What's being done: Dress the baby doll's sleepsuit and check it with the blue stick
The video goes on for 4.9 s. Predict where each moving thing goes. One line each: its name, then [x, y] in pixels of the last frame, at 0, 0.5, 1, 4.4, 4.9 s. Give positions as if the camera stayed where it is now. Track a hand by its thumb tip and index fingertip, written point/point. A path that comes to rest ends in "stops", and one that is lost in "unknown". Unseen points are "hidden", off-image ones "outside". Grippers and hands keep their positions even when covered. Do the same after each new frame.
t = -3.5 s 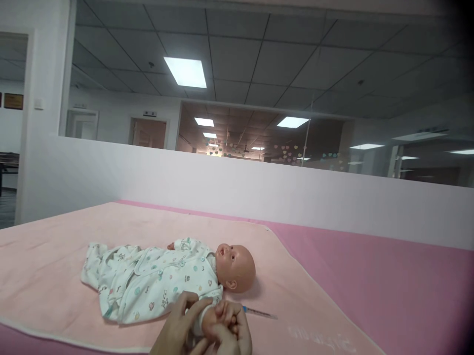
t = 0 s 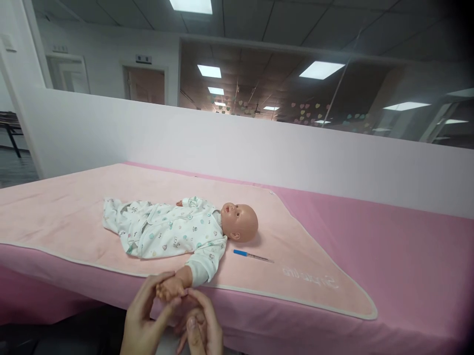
left hand: [177, 294]/[170, 275] [158, 244]/[163, 241] [160, 238]/[158, 243] [227, 235]/[228, 225] [156, 253]/[156, 239]
right hand: [191, 315]/[188, 292] [222, 291]/[214, 290] [222, 281]/[216, 281] unknown

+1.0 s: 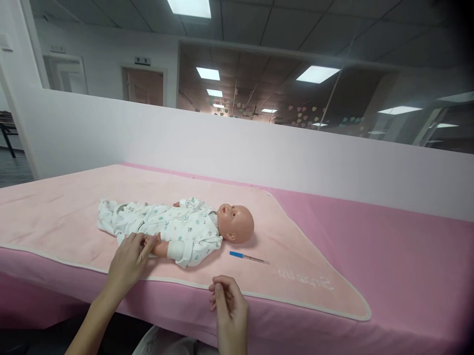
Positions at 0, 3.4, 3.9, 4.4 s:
left hand: [155, 239]/[153, 244] [223, 236]/[224, 227] [151, 255]/[151, 241] [151, 277]/[153, 254]

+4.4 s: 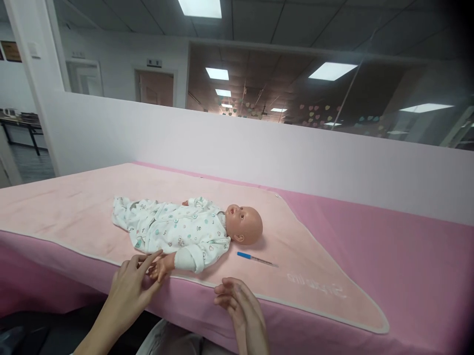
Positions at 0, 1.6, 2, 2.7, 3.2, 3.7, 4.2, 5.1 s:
right hand: [235, 282]/[224, 282] [194, 281]/[179, 281] [227, 287]/[209, 289] [237, 279]/[234, 281] [209, 272]/[205, 255] [191, 247]/[194, 243] [189, 247]/[194, 235] [236, 256]/[232, 239]

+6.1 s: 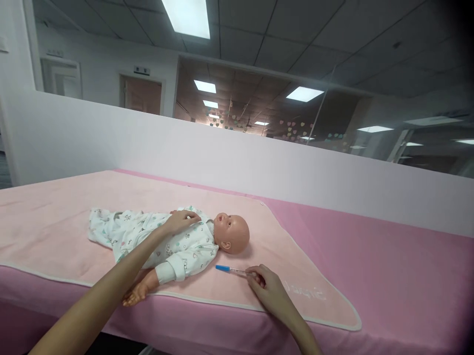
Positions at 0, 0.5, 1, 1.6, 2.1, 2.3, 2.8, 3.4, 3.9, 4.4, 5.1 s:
blue-capped stick: [237, 272] [312, 157] [257, 165] [248, 196] [238, 270] [238, 273] [240, 267] stops
left hand: [201, 217]/[200, 221] [203, 224]/[202, 224] [200, 224]/[202, 224] [198, 225]/[201, 226] [199, 222]/[202, 222] [201, 228]/[202, 226] [198, 226]/[196, 228] [183, 227]/[185, 226] [182, 223]/[187, 222] [177, 225]/[182, 225] [166, 229]/[168, 231]
right hand: [252, 274]/[246, 274] [288, 169]/[299, 192] [245, 176]/[263, 191] [263, 184]/[280, 207] [253, 258]/[255, 278] [253, 261]/[257, 276] [254, 260]/[260, 271] [187, 228]/[181, 223] [186, 226]/[182, 218] [187, 225]/[182, 223] [188, 228]/[183, 226]

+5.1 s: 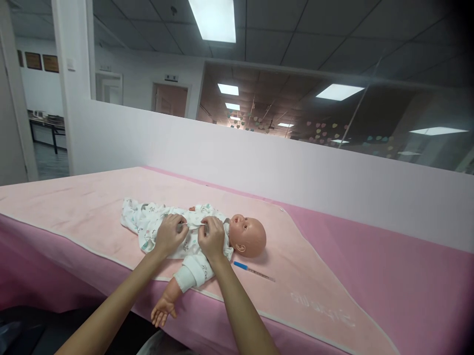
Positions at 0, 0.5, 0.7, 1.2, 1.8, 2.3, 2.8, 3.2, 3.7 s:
left hand: [185, 224]/[186, 226] [188, 225]/[191, 225] [187, 224]/[191, 225] [189, 225]/[194, 225] [189, 229]/[195, 222] [188, 224]/[192, 221] [188, 224]/[195, 220] [189, 226]/[194, 220] [190, 227]/[190, 229]
right hand: [204, 226]/[200, 223] [195, 228]/[192, 225] [194, 227]/[193, 223] [194, 226]/[195, 229] [196, 225]/[195, 228] [196, 225]/[196, 227] [192, 225]/[194, 225] [198, 224]/[193, 222] [199, 228]/[193, 227]

